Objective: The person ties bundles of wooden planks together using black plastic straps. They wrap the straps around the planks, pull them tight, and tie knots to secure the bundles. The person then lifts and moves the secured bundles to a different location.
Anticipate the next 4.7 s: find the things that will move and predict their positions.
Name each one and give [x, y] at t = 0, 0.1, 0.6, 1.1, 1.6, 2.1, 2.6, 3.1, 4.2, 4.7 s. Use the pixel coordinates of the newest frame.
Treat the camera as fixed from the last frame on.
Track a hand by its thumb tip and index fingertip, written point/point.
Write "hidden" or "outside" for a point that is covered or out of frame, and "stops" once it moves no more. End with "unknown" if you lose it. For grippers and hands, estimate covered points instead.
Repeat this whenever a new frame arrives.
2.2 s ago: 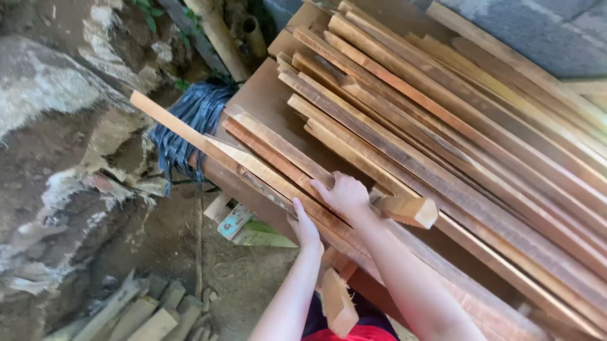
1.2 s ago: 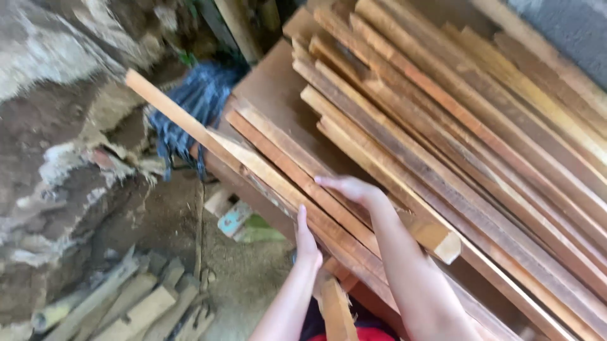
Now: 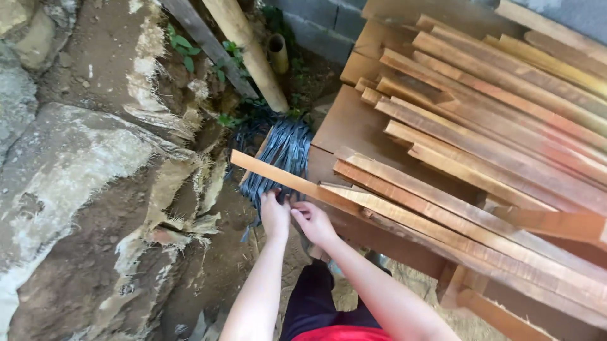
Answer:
black plastic strap: hidden hidden [286, 199] [447, 173] [496, 252] [471, 247] [479, 257] [458, 247] [506, 204] [519, 211]
bundle of wooden planks: [451, 232] [451, 232] [451, 232] [451, 232] [475, 234] [462, 241] [482, 247] stops
left hand: [286, 197]/[277, 192] [280, 194]/[274, 193] [311, 259]/[309, 253] [361, 246]/[357, 243] [379, 229]/[400, 220] [381, 237]/[384, 229] [420, 267]/[420, 258] [448, 276]/[452, 273] [513, 219]/[512, 224] [547, 231]/[540, 213]
right hand: [293, 213]/[295, 207] [288, 211]/[291, 205] [292, 202]/[285, 206] [449, 177]/[452, 169] [430, 171]/[427, 188] [409, 183]/[409, 194] [460, 210]/[454, 204] [471, 214]/[460, 206] [498, 185]/[486, 189] [501, 218]/[497, 214]

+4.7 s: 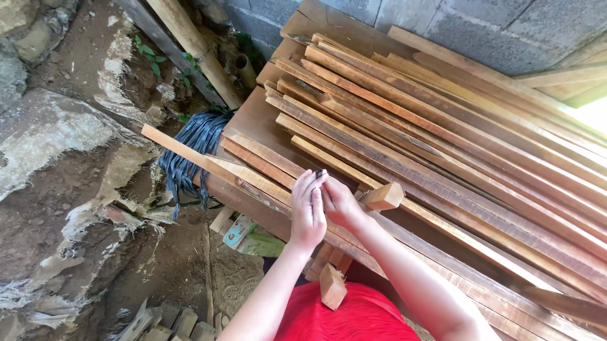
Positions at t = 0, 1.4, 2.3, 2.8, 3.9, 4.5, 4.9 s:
black plastic strap: [318, 177] [296, 192] [327, 188] [312, 190] [329, 176] [342, 169] [333, 166]
left hand: [316, 189]/[325, 177] [320, 199]/[318, 194] [331, 177]/[331, 184] [306, 182]/[304, 187] [294, 243]/[305, 239] [298, 228]/[300, 228] [312, 214]/[314, 215]
right hand: [316, 187]/[315, 184] [302, 200]/[297, 197] [325, 191]/[320, 186] [322, 194]/[318, 187] [329, 182]/[322, 181] [338, 171]/[331, 170] [329, 172]/[325, 172]

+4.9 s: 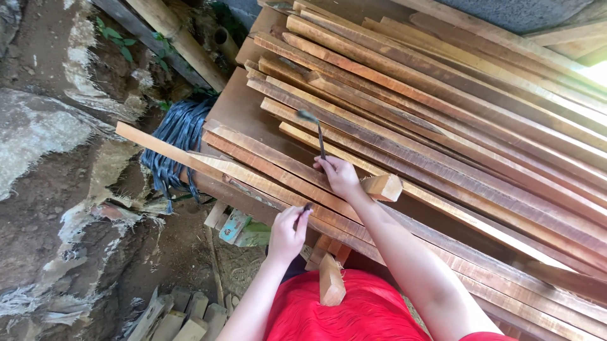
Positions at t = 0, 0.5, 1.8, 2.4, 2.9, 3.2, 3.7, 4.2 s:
black plastic strap: [323, 157] [318, 165] [325, 173] [319, 177] [317, 177] [320, 172] [318, 176] [320, 170]
left hand: [306, 214]/[309, 214] [299, 213]/[301, 214] [322, 197]/[320, 193] [325, 157]/[322, 160] [327, 174]/[319, 179] [322, 172]/[319, 179] [317, 177]/[315, 176] [322, 171]/[319, 164]
right hand: [321, 162]/[317, 162] [320, 168]/[317, 168] [325, 165]/[321, 164] [323, 175]/[320, 176] [326, 163]/[325, 164] [328, 177]/[325, 165] [323, 181]/[327, 174] [331, 167]/[326, 166]

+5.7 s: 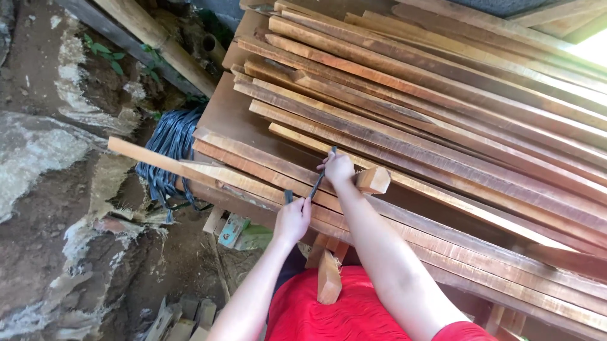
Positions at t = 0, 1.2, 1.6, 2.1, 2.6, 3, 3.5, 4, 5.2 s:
black plastic strap: [316, 187] [312, 190] [313, 190] [316, 187] [318, 183] [321, 176] [320, 188] [320, 194] [322, 201]
left hand: [309, 199]/[306, 209] [302, 175]/[307, 170] [297, 195]/[290, 201] [307, 197]/[304, 197] [314, 176]/[314, 183] [318, 168]/[312, 179] [318, 198]/[315, 209] [318, 205]/[323, 214] [322, 209]/[322, 221]
right hand: [328, 149]/[322, 160] [318, 179]/[321, 185] [318, 177]/[323, 178] [322, 177]/[319, 180] [320, 173]/[327, 182] [323, 166]/[323, 174] [324, 167]/[322, 174] [324, 163]/[322, 174] [324, 178]/[321, 185]

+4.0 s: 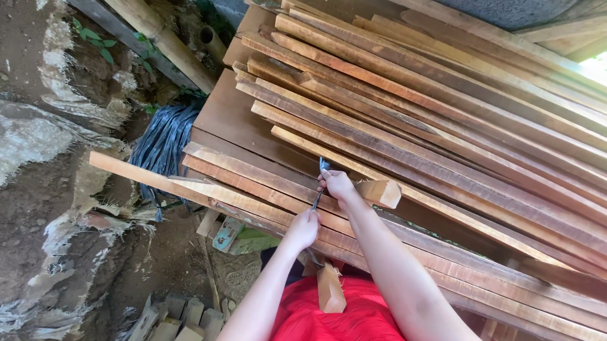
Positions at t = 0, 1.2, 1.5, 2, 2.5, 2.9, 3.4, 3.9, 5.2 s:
black plastic strap: [317, 200] [318, 207] [317, 207] [318, 204] [319, 206] [320, 203] [323, 195] [323, 189] [325, 187]
left hand: [315, 212]/[319, 222] [319, 218]/[318, 229] [315, 219]/[314, 231] [319, 213]/[319, 223] [320, 215]/[320, 226] [319, 216]/[316, 216] [320, 203]/[319, 198] [321, 204]/[321, 205] [319, 196]/[317, 198]
right hand: [322, 168]/[318, 179] [320, 181]/[316, 189] [321, 178]/[317, 185] [324, 181]/[324, 188] [320, 189]/[322, 192] [326, 182]/[324, 191] stops

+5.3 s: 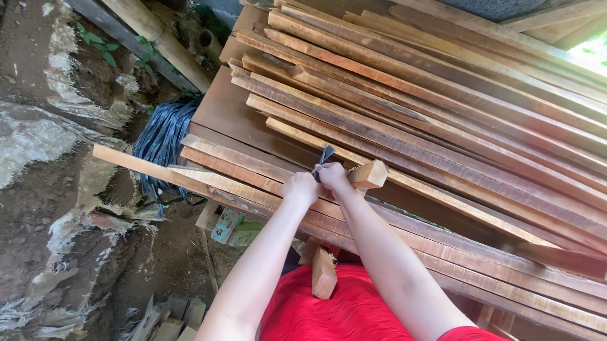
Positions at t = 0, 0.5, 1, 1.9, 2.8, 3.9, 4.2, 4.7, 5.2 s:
black plastic strap: [317, 174] [315, 175] [313, 180] [313, 177] [313, 177] [312, 177] [313, 182] [311, 186] [313, 178]
bundle of wooden planks: [344, 217] [344, 217] [344, 217] [344, 217] [344, 217] [344, 217] [344, 217] [338, 210] [339, 203]
left hand: [312, 183]/[309, 186] [316, 180]/[308, 187] [314, 182]/[309, 190] [311, 183]/[305, 182] [308, 179]/[302, 185] [310, 177]/[314, 184] [310, 184]/[308, 194] [310, 187]/[306, 199] [314, 181]/[310, 193]

